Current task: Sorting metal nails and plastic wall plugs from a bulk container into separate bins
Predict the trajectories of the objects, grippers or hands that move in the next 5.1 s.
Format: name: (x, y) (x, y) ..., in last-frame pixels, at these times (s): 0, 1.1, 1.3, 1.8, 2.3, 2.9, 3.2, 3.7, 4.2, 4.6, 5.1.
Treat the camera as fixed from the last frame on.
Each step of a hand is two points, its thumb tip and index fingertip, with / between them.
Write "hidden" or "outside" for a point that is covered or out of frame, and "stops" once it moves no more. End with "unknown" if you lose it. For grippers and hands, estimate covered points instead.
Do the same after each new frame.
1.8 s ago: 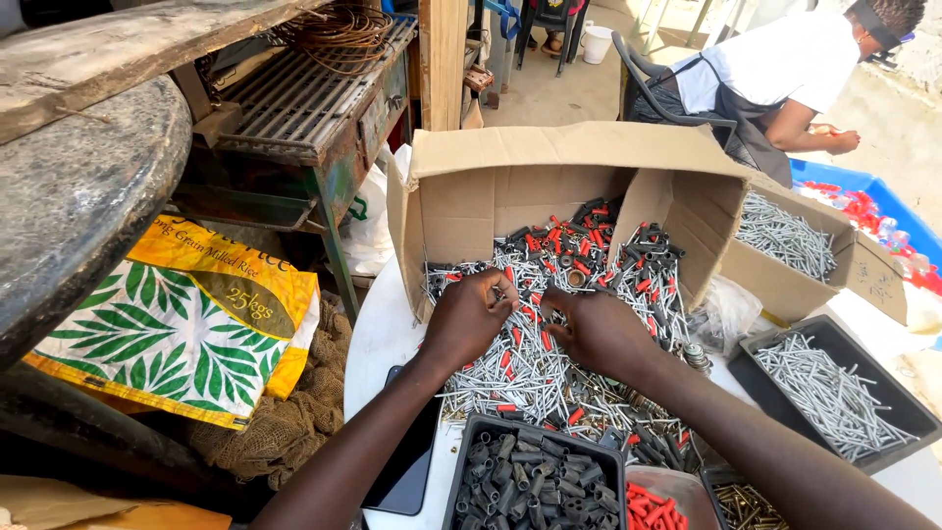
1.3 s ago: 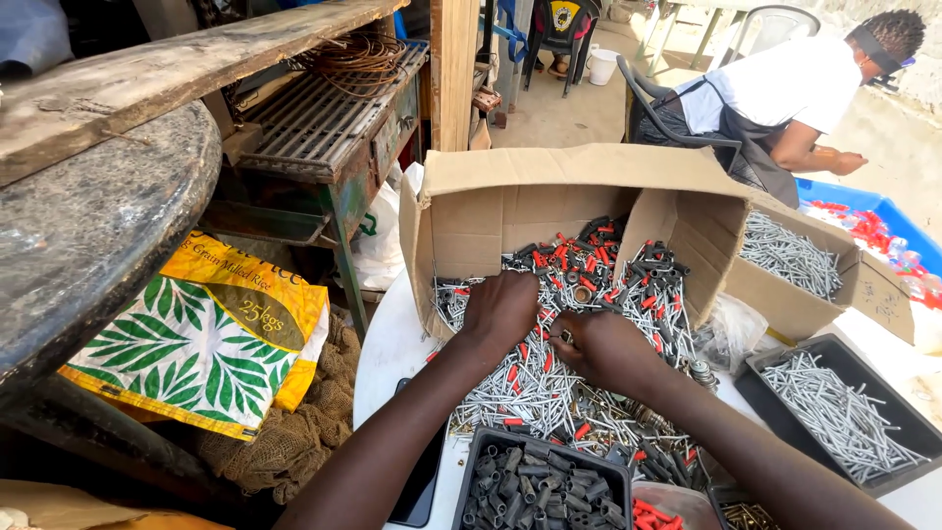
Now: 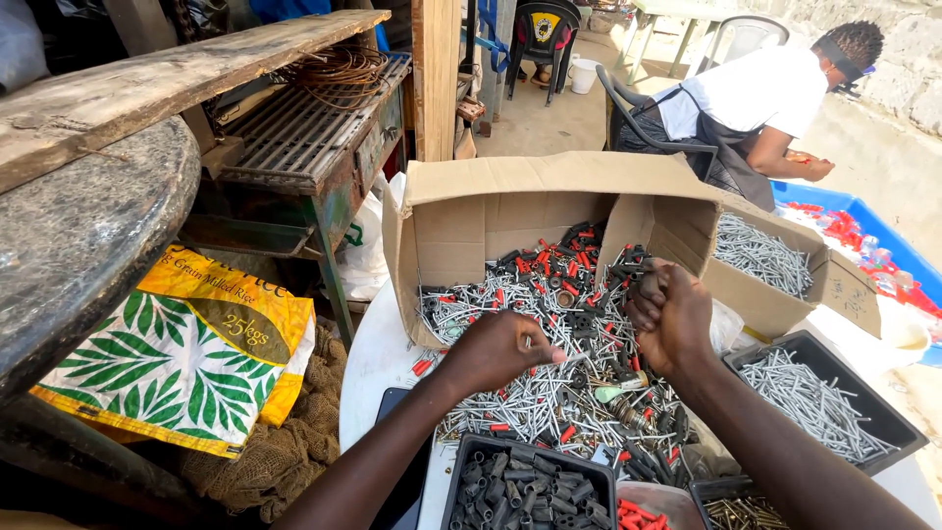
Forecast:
bunch of black wall plugs: (645, 274) (545, 297) (544, 296) (624, 264) (625, 276) (613, 283) (656, 276) (647, 295) (639, 313) (618, 319) (595, 326)
bunch of black wall plugs: (525, 343) (506, 264) (505, 261) (503, 253) (499, 245) (564, 289) (562, 284) (557, 275) (556, 286) (540, 286) (562, 327)
left hand: (559, 353)/(547, 360) (515, 233)/(517, 255) (523, 267)/(527, 264) (526, 284)/(530, 276) (514, 222)/(515, 223) (581, 299)/(580, 302) (585, 319)/(582, 304) (582, 273)/(584, 279) (572, 248)/(568, 273) (569, 282)/(565, 308) (580, 335)/(575, 349)
right hand: (651, 264)/(653, 277) (539, 310)/(542, 297) (542, 311)/(540, 297) (632, 251)/(615, 255) (622, 245)/(609, 258) (605, 293)/(602, 290) (664, 249)/(655, 276) (627, 327)/(605, 295) (633, 275)/(615, 293) (583, 348)/(593, 325) (581, 343)/(597, 347)

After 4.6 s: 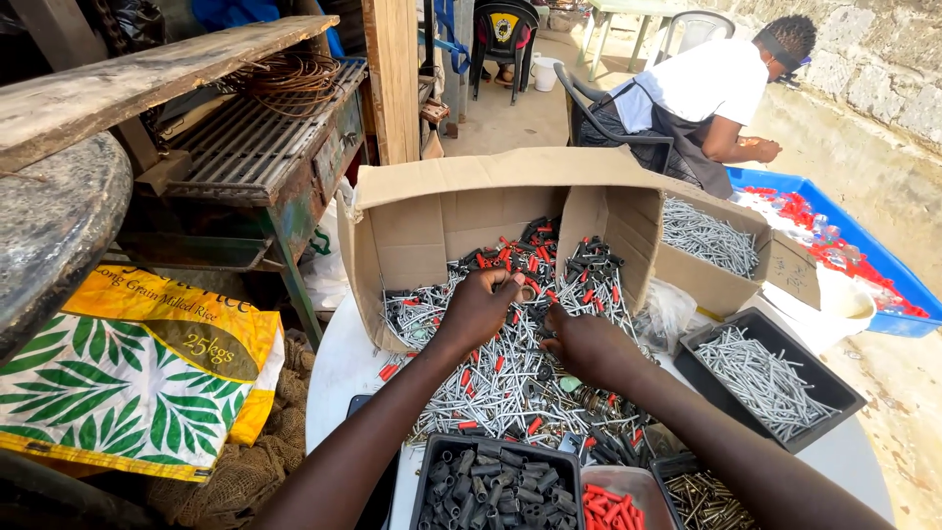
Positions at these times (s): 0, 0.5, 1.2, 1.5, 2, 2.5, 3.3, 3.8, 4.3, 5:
bunch of black wall plugs: (577, 314) (557, 322) (602, 312) (630, 299) (634, 313) (609, 331) (588, 386) (570, 450) (513, 477) hidden
bunch of black wall plugs: (497, 287) (520, 326) (520, 319) (500, 334) (554, 314) (528, 339) (475, 389) (471, 440) hidden hidden
left hand: (525, 281)/(523, 307) (537, 333)/(533, 347) (531, 319)/(535, 326) (527, 292)/(514, 315) (587, 307)/(570, 332) (582, 344)/(575, 343) (502, 394)/(502, 407) (484, 450)/(476, 449) (500, 438)/(481, 462) (453, 480)/(491, 480)
right hand: (546, 345)/(555, 322) (543, 340)/(560, 343) (603, 264)/(579, 288) (638, 251)/(616, 277) (623, 279)/(612, 297) (596, 326)/(592, 333) (573, 401)/(557, 399) (551, 459)/(556, 474) (514, 478)/(504, 498) outside

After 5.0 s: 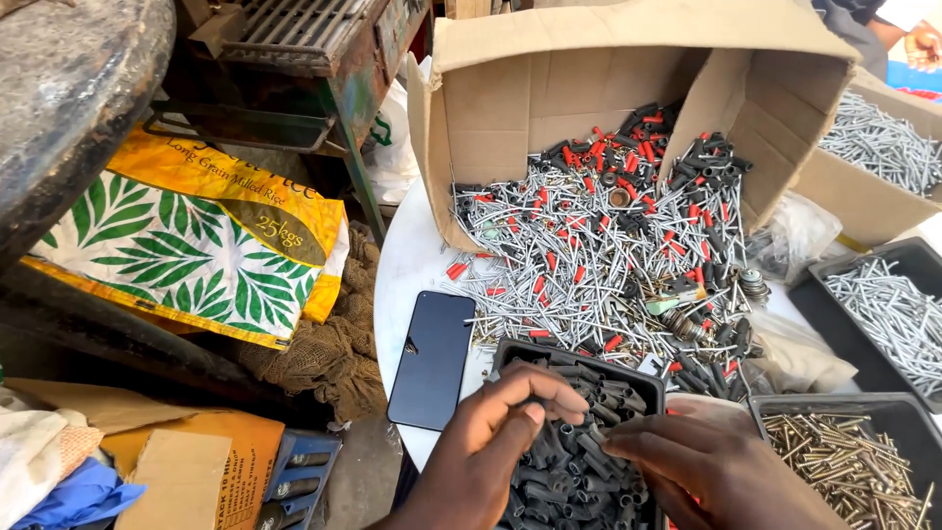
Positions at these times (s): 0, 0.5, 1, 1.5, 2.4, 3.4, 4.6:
bunch of red wall plugs: hidden hidden hidden hidden (577, 270) (573, 234) (655, 213)
left hand: (538, 395)/(579, 399) (556, 458)/(609, 415) (548, 438)/(567, 383) (527, 286)/(539, 274) (516, 282)/(525, 276) (539, 223)/(548, 232) (556, 237)/(553, 226)
right hand: (633, 456)/(600, 449) (646, 472)/(609, 445) (598, 462)/(578, 430) (633, 466)/(628, 444) (578, 276)/(572, 259) (584, 239)/(582, 242) (651, 185)/(635, 193)

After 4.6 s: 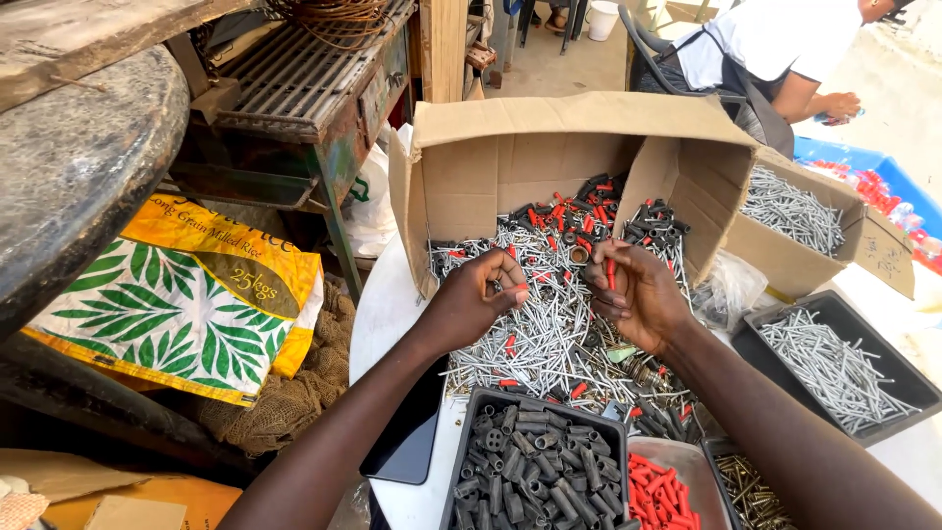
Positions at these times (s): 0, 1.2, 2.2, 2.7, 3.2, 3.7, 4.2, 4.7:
bunch of red wall plugs: (611, 272) (627, 241) (560, 247) (543, 237) (528, 228) (564, 219) hidden hidden
bunch of red wall plugs: (509, 256) (508, 250) hidden hidden hidden (438, 325) (426, 318) (414, 310)
left hand: (525, 294)/(522, 283) (507, 260)/(495, 254) (512, 243)/(513, 249) (478, 228)/(474, 251) (432, 315)/(425, 332) (436, 325)/(419, 323) (417, 320)/(406, 308) (407, 309)/(407, 313)
right hand: (606, 248)/(593, 254) (631, 222)/(619, 230) (537, 249)/(527, 254) (521, 258)/(514, 236) (534, 222)/(518, 217) (570, 206)/(559, 229) (488, 324)/(462, 315) (465, 318)/(462, 319)

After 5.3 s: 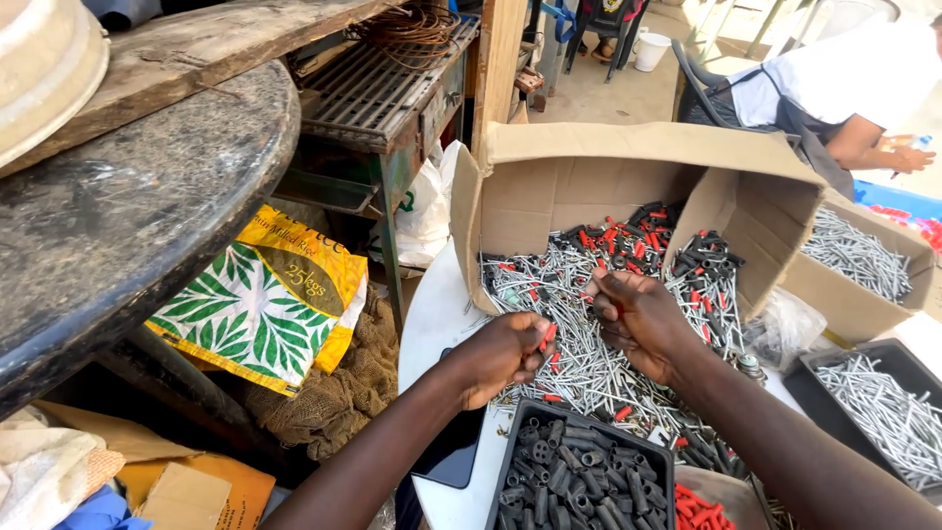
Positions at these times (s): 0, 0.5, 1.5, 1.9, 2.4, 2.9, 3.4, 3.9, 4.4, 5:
bunch of red wall plugs: (612, 294) (593, 330) (618, 367) (628, 381) (709, 339) (755, 379) (806, 424) (866, 476) outside hidden
bunch of red wall plugs: (548, 337) (525, 318) (536, 326) (551, 351) (546, 334) (540, 317) (561, 347) hidden hidden hidden
left hand: (541, 327)/(551, 337) (560, 322)/(550, 335) (539, 314)/(549, 327) (556, 364)/(552, 367) (552, 371)/(546, 369) (554, 303)/(563, 310) (594, 319)/(573, 345) (706, 400)/(697, 428) (749, 514)/(722, 503) (664, 366)/(661, 380)
right hand: (597, 272)/(589, 290) (586, 332)/(594, 366) (631, 408)/(611, 389) (627, 386)/(622, 381) (710, 307)/(682, 328) (692, 421)/(695, 417) (697, 443)/(672, 400) (858, 471)/(851, 481) outside (802, 453)/(792, 450)

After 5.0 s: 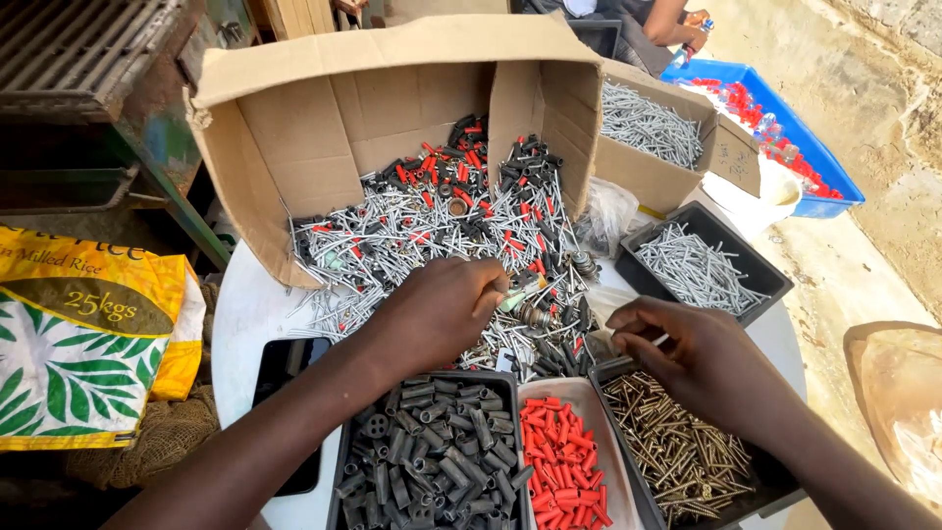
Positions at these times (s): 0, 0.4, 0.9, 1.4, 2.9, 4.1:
brass screws: hidden hidden (519, 288) (548, 316) (570, 318) (486, 283)
left hand: (485, 294)/(485, 310) (451, 302)/(461, 283) (439, 308)/(437, 276) (440, 318)/(430, 303) (420, 321)/(447, 284) (448, 309)/(449, 285)
right hand: (619, 339)/(613, 337) (535, 329)/(537, 306) (531, 278)/(536, 317) (552, 305)/(530, 327) (576, 288)/(569, 317) (484, 274)/(477, 276)

